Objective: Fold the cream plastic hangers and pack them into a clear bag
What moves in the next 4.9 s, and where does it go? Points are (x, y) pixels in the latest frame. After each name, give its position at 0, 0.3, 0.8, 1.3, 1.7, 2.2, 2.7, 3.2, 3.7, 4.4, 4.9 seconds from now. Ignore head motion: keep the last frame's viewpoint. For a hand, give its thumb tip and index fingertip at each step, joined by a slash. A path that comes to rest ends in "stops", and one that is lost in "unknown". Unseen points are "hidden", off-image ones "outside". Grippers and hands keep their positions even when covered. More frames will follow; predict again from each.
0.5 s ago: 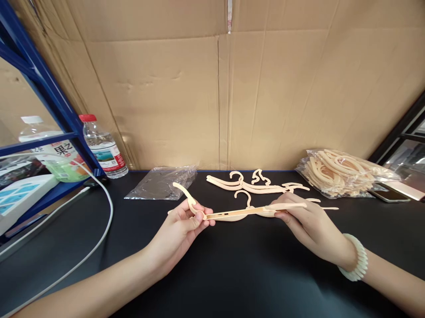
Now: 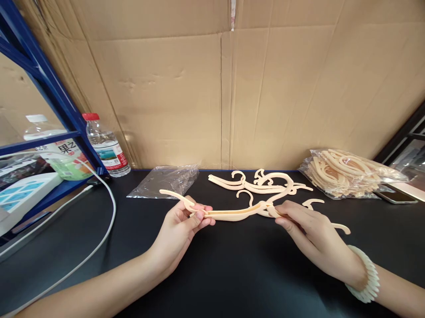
cream folding hanger: (263, 206) (267, 189) (260, 202) (255, 212) (255, 210) (260, 208) stops
small cream hanger end piece: (266, 178) (266, 178) (266, 178) (266, 178) (266, 178) (266, 178) (266, 178) (267, 174) (276, 165) (231, 222) (208, 214)
left hand: (212, 209)/(202, 212) (218, 217)/(214, 221) (233, 284)/(253, 255) (235, 281)/(246, 233) (227, 261)/(235, 220) (225, 258)/(234, 219) (230, 258)/(240, 233) (231, 259)/(243, 236) (230, 256)/(242, 235) (241, 240)/(234, 244) (228, 222)/(222, 229)
right hand: (280, 218)/(276, 221) (281, 205)/(279, 208) (277, 211)/(280, 220) (276, 219)/(275, 224) (276, 218)/(267, 211) (279, 209)/(274, 208) (274, 175)/(276, 176) (264, 175)/(266, 173) (271, 166)/(273, 166) (236, 215)/(240, 216) (268, 192)/(268, 193)

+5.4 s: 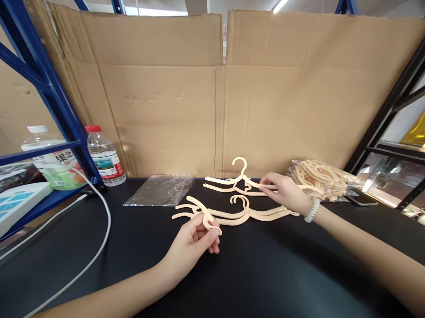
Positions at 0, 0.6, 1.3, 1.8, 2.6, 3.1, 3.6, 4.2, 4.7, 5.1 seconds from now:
cream folding hanger: (242, 178) (261, 202) (260, 206) (257, 211) (260, 184) (248, 211) stops
small cream hanger end piece: (207, 215) (190, 203) (195, 205) (188, 204) (186, 191) (188, 221) (191, 218) stops
left hand: (223, 228)/(217, 233) (206, 207)/(204, 212) (208, 216)/(206, 221) (207, 214)/(199, 218) (221, 241)/(221, 247) (223, 280)/(242, 262) (224, 278)/(243, 254) (224, 277)/(242, 251) (226, 278)/(245, 256) (221, 274)/(240, 257)
right hand: (260, 187)/(262, 190) (274, 210)/(268, 208) (276, 211)/(270, 211) (272, 218)/(266, 215) (273, 207)/(266, 202) (270, 222)/(266, 227) (275, 219)/(272, 223) (277, 217)/(275, 222) (276, 209)/(273, 213) (273, 208)/(273, 213)

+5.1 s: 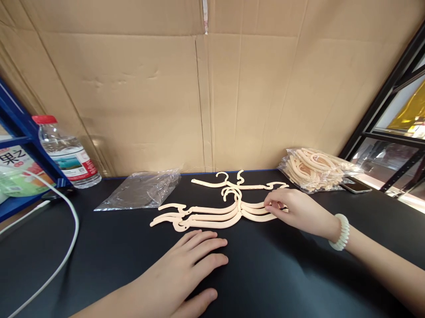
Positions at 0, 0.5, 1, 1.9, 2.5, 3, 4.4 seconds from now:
cream folding hanger: (227, 183) (227, 183) (227, 183) (227, 183) (226, 184) (235, 169) (261, 204)
small cream hanger end piece: (240, 178) (240, 178) (238, 178) (181, 256) (185, 225) (183, 226) (172, 215)
left hand: (208, 289)/(230, 267) (207, 293)/(230, 270) (207, 295)/(231, 271) (208, 252)/(214, 254) (208, 236)/(202, 241) (206, 235)/(202, 235) (193, 226)/(190, 232)
right hand: (267, 205)/(267, 210) (261, 194)/(254, 190) (239, 182)/(236, 185) (210, 267)/(215, 257) (244, 188)/(242, 184) (259, 178)/(261, 178) (276, 214)/(269, 211)

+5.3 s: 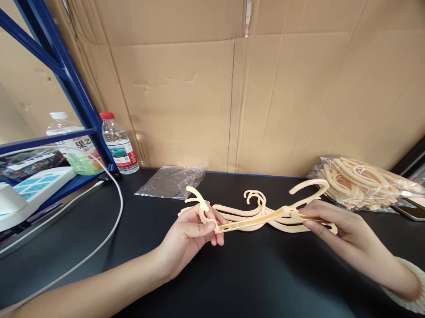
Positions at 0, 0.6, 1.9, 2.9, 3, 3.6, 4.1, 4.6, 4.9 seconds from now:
cream folding hanger: (286, 209) (286, 195) (293, 207) (288, 211) (286, 212) (286, 212) (289, 216) (278, 210) (278, 194)
small cream hanger end piece: (203, 207) (201, 217) (195, 204) (198, 208) (198, 208) (196, 207) (195, 207) (187, 206) (187, 214)
left hand: (220, 223)/(214, 226) (202, 246)/(210, 225) (220, 213)/(213, 217) (219, 220)/(210, 226) (220, 220)/(211, 227) (218, 219)/(208, 225) (218, 223)/(208, 227) (217, 215)/(203, 220) (221, 216)/(208, 221)
right hand: (306, 224)/(296, 218) (307, 218)/(298, 211) (313, 221)/(300, 212) (309, 226)/(297, 216) (307, 227)/(295, 218) (309, 226)/(299, 219) (312, 232)/(302, 221) (306, 236)/(295, 223) (307, 226)/(299, 215)

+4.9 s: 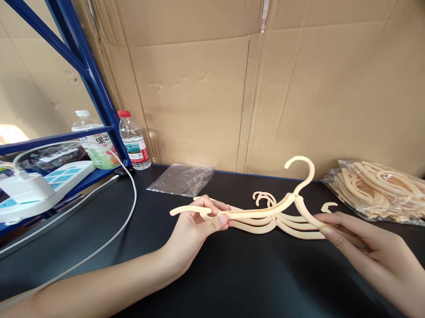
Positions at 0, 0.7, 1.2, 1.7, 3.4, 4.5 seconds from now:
cream folding hanger: (275, 217) (275, 217) (275, 217) (275, 217) (264, 190) (261, 189)
cream folding hanger: (271, 209) (271, 209) (271, 209) (271, 209) (263, 186) (260, 185)
cream folding hanger: (277, 223) (277, 223) (277, 223) (277, 223) (265, 194) (261, 192)
cream folding hanger: (293, 197) (293, 201) (293, 204) (283, 231) (267, 199) (262, 197)
small cream hanger end piece: (198, 211) (210, 217) (215, 220) (203, 226) hidden hidden
left hand: (232, 215)/(218, 220) (244, 287)/(269, 295) (254, 310)/outside (239, 261)/(260, 253) (240, 212)/(248, 204) (235, 199)/(241, 188)

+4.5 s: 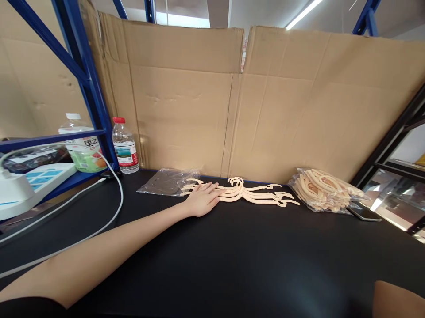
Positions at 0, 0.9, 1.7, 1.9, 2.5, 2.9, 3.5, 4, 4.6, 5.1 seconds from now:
cream folding hanger: (242, 196) (243, 192) (243, 193) (243, 193) (243, 193) (243, 194) (260, 177) (256, 180) (249, 184) (246, 185)
left hand: (220, 198)/(225, 190) (216, 202)/(226, 199) (214, 203)/(223, 202) (210, 206)/(219, 205) (213, 217)/(225, 216) (213, 217)/(224, 217) (211, 213)/(222, 210) (207, 197)/(210, 191) (209, 201)/(210, 180) (213, 203)/(220, 194)

